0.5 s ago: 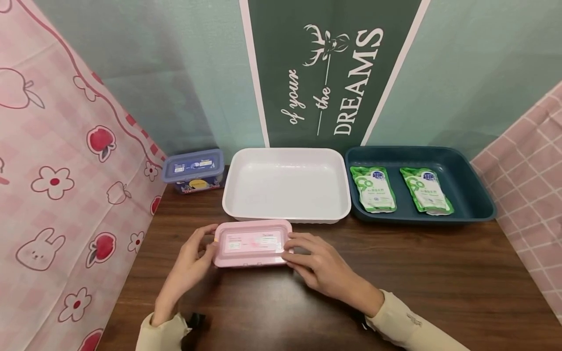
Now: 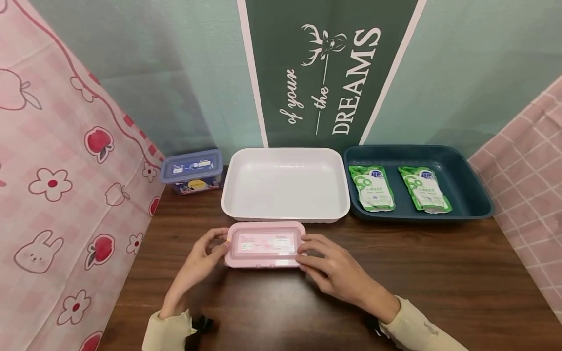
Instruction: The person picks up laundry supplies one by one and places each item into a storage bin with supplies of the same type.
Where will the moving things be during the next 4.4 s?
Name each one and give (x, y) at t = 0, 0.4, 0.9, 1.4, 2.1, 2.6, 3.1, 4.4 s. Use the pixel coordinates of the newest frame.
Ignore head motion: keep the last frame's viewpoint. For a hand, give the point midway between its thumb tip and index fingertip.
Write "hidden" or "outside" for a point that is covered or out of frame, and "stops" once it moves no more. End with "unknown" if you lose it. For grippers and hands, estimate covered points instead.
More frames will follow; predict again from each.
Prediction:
pink laundry pod box: (265, 245) (270, 245) (275, 245) (280, 246) (285, 247) (284, 243) (284, 235) (282, 215)
left hand: (232, 240) (238, 241) (243, 242) (247, 247) (251, 249) (249, 243) (248, 233) (244, 211)
right hand: (303, 266) (313, 249) (317, 242) (322, 244) (327, 245) (329, 242) (332, 234) (330, 213)

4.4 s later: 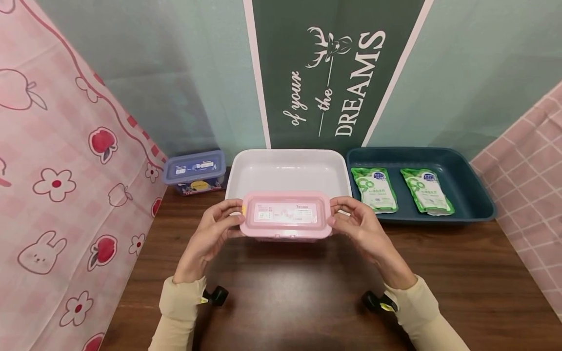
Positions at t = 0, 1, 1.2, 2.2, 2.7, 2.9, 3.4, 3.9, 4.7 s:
pink laundry pod box: (286, 216) (287, 200) (288, 196) (290, 176) (290, 171) stops
left hand: (248, 213) (248, 197) (249, 194) (255, 173) (257, 166) (257, 164) (258, 160) stops
right hand: (335, 214) (336, 195) (336, 191) (335, 169) (334, 164) (333, 163) (330, 159) (329, 161) (324, 159)

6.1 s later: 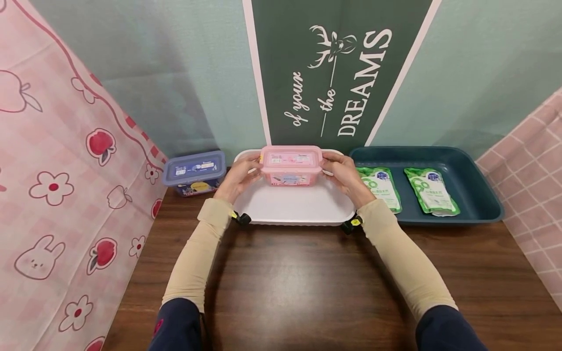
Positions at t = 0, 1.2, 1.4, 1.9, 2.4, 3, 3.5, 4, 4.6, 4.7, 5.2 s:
blue laundry pod box: (196, 173) (196, 173) (196, 173) (196, 173) (195, 175) (194, 177) (193, 182) (191, 189) (191, 199) (191, 201) (189, 209)
left hand: (267, 159) (266, 165) (263, 165) (231, 157) (200, 166) (198, 171) (196, 176) (195, 184) (193, 195) (193, 197) (191, 207)
right hand: (327, 157) (329, 162) (330, 162) (329, 176) (317, 208) (303, 235) (297, 237) (292, 230) (262, 216) (258, 212) (241, 208)

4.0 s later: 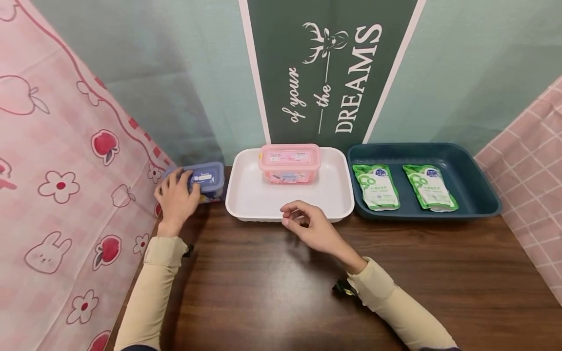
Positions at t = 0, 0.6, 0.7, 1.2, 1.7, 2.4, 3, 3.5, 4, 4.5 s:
blue laundry pod box: (193, 183) (193, 193) (193, 194) (191, 202) (189, 214) (190, 227) (195, 232) (202, 237) (211, 239) (225, 241)
left hand: (196, 177) (194, 188) (194, 189) (192, 198) (191, 210) (192, 226) (167, 224) (170, 232) (183, 235) (198, 240)
right hand: (286, 219) (258, 206) (255, 203) (239, 199) (225, 212) (222, 220) (226, 225) (237, 230) (249, 235) (263, 238)

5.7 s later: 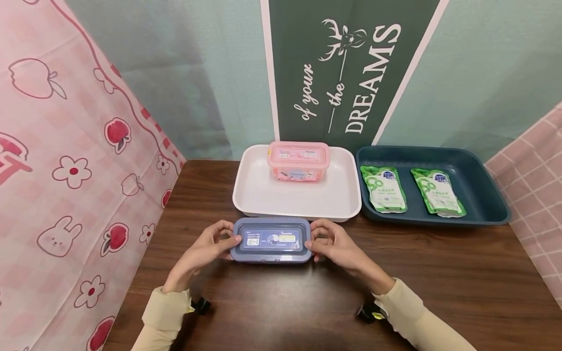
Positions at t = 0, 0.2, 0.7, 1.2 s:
blue laundry pod box: (271, 240) (277, 241) (287, 243) (293, 242)
left hand: (242, 238) (247, 239) (256, 240) (261, 239)
right hand: (312, 240) (318, 242) (330, 243) (336, 243)

